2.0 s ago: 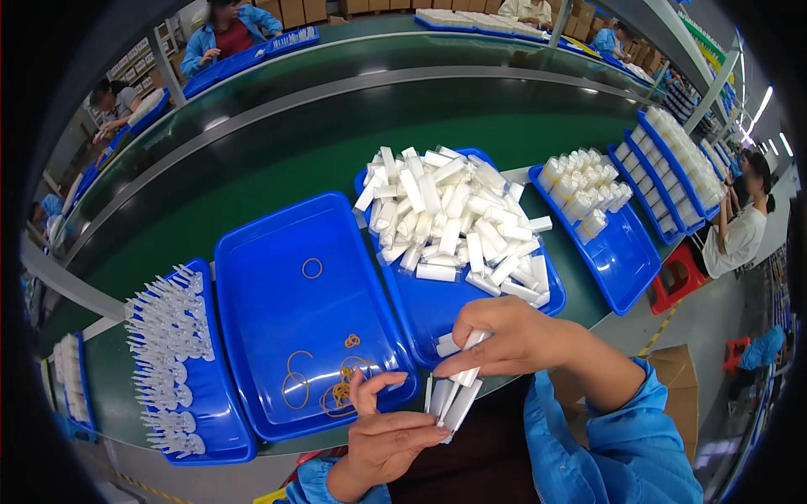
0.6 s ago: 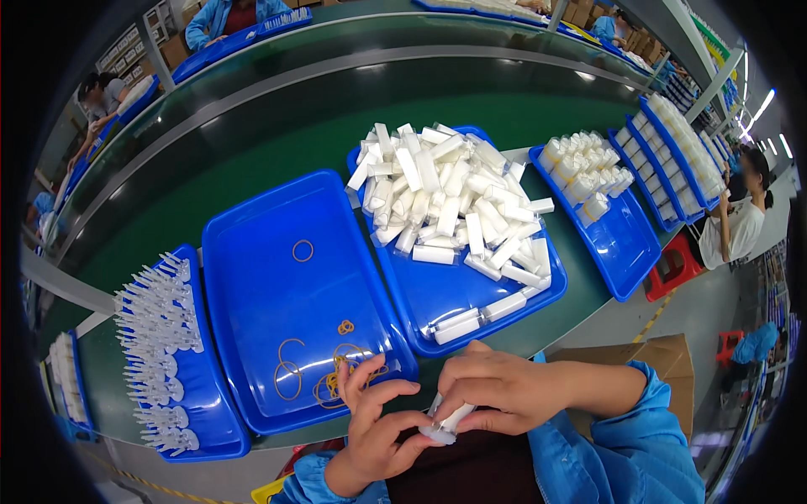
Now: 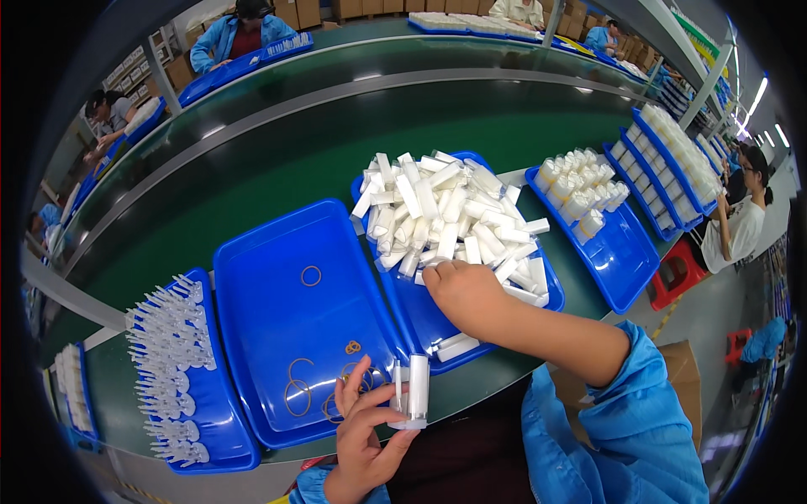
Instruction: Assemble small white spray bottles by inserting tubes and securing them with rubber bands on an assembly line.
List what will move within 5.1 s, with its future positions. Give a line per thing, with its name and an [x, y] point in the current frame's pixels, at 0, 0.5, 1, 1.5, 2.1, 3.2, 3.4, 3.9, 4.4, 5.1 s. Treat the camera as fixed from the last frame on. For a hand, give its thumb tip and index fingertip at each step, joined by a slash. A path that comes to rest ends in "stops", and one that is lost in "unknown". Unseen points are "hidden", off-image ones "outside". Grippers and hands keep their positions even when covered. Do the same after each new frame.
white pronged plastic holder: [409, 401] [432, 407] [437, 414] [448, 423] [447, 428] [409, 482] [396, 461] [330, 453] [320, 433] [401, 435]
white wedge-shaped tube: [426, 276] [445, 331] [447, 361] [459, 384] [453, 391] hidden hidden hidden hidden hidden
yellow rubber band: hidden hidden hidden hidden hidden hidden hidden hidden [348, 392] [377, 457]
left hand: [422, 427]/[406, 422] [440, 440]/[442, 432] [445, 446]/[447, 435] [453, 453]/[456, 449] [453, 456]/[452, 449] [376, 496]/[406, 398] [381, 483]/[407, 403] [350, 467]/[338, 441] [356, 441]/[333, 420] [426, 436]/[339, 370]
right hand: [445, 295]/[440, 284] [445, 322]/[427, 300] [440, 344]/[414, 318] [451, 373]/[423, 344] [451, 387]/[424, 358] [427, 498]/[375, 463] [408, 500]/[362, 476] [370, 417]/[331, 380] [365, 398]/[362, 391] [435, 502]/[404, 488]

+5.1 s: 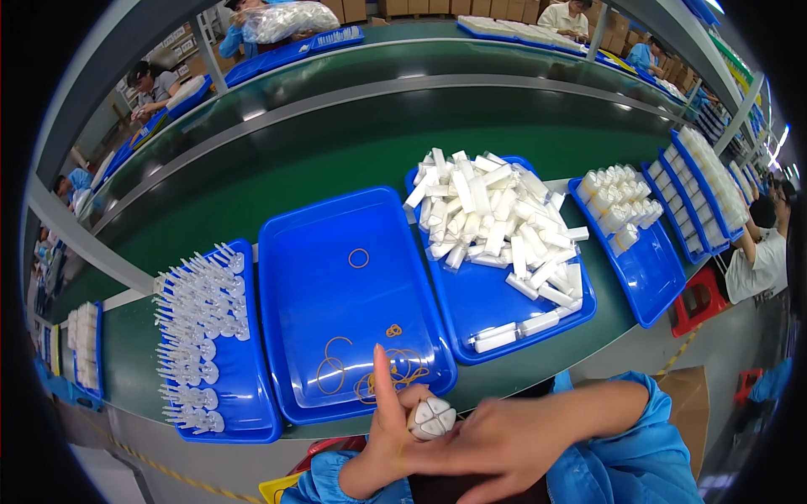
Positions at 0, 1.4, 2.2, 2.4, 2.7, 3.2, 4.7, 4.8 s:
white pronged plastic holder: [431, 420] [643, 232] stops
white pronged plastic holder: hidden hidden hidden hidden [210, 334] [393, 397] [454, 385] [453, 386]
white wedge-shaped tube: hidden hidden hidden hidden [530, 260] [487, 324] [479, 387] [478, 387]
left hand: [453, 424]/[382, 349] [237, 364]/[235, 344] [221, 354]/[218, 342] [232, 356]/[227, 340] [219, 341]/[213, 329] [403, 426]/[397, 408] [444, 409]/[438, 390] [445, 412]/[439, 391]
right hand: [461, 485]/[431, 470] [637, 230]/[651, 222] [529, 242]/[535, 225] [520, 250]/[523, 231] [532, 271]/[524, 237] [498, 323]/[490, 294] [480, 385]/[482, 333] [476, 390]/[477, 337]

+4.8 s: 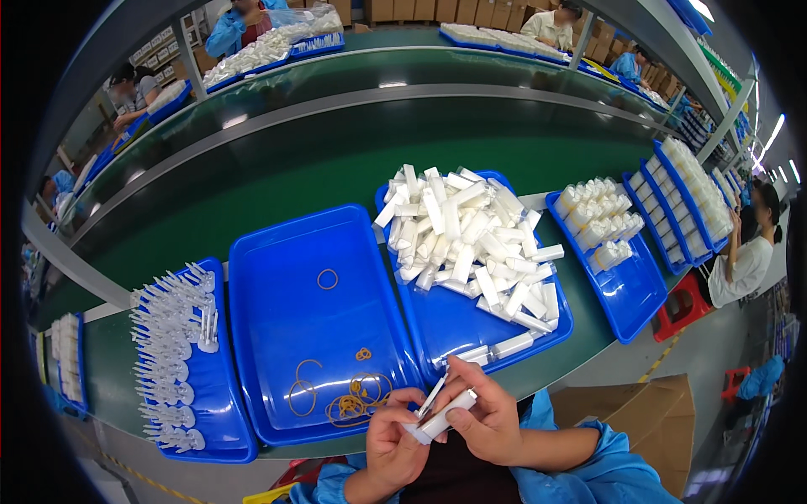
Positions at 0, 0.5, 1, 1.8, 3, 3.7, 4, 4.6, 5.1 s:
white pronged plastic holder: [424, 412] [420, 416] [440, 420] [446, 421] [441, 419] [450, 421] [449, 453] [417, 421] [435, 427]
white wedge-shaped tube: hidden [485, 286] [473, 362] [478, 384] hidden hidden hidden hidden hidden
white wedge-shaped tube: hidden hidden hidden hidden [468, 351] [467, 404] [462, 442] hidden hidden
white wedge-shaped tube: hidden hidden hidden hidden hidden hidden [468, 364] [459, 360] [449, 358]
left hand: [416, 438]/[409, 417] [429, 444]/[417, 435] [444, 447]/[446, 440] [444, 449]/[451, 445] [450, 453]/[454, 445] [455, 453]/[461, 447] [456, 474]/[429, 460] [428, 453]/[406, 443] [440, 459]/[432, 449]
right hand: [447, 416]/[448, 363] [482, 299]/[489, 277] [474, 351]/[456, 332] [481, 375]/[464, 345] [465, 337]/[451, 309] [468, 397]/[447, 365] [459, 434]/[437, 404] [479, 362]/[471, 351] [462, 355]/[446, 346]

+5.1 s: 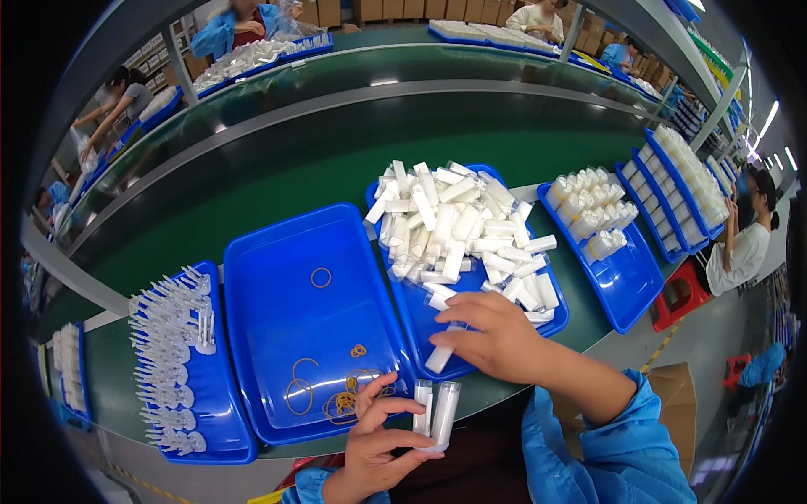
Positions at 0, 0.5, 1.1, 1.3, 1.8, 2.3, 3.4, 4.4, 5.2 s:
white pronged plastic holder: [432, 422] [448, 430] [450, 428] [451, 435] [405, 476] [325, 465] [381, 433] [575, 325] [629, 230]
white wedge-shaped tube: [444, 352] [453, 373] [464, 397] [463, 420] hidden hidden hidden hidden hidden
yellow rubber band: hidden hidden hidden hidden hidden [357, 377] [399, 478] [520, 341] hidden
left hand: [438, 454]/[430, 443] [445, 461]/[441, 449] [452, 458]/[452, 449] [454, 459]/[454, 454] outside/[403, 424] [379, 469]/[362, 450] [421, 435]/[335, 360] [376, 446]/[387, 434] [201, 356]/[199, 340]
right hand: [456, 349]/[440, 340] [464, 370]/[442, 363] [472, 392]/[462, 383] [473, 410]/[461, 401] [450, 499]/[428, 501] [362, 369]/[357, 363] outside/[447, 503] [534, 358]/[549, 329] [620, 220]/[628, 210]

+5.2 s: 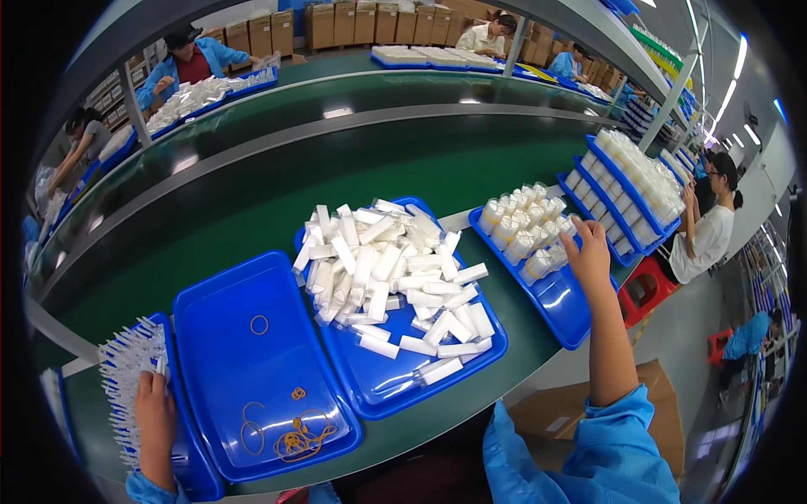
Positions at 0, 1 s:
white pronged plastic holder: [569, 247] [545, 263]
white pronged plastic holder: [159, 369] [343, 451]
left hand: [165, 400]/[162, 385] [364, 477]/[340, 455]
right hand: [563, 235]/[570, 223] [392, 378]/[384, 335]

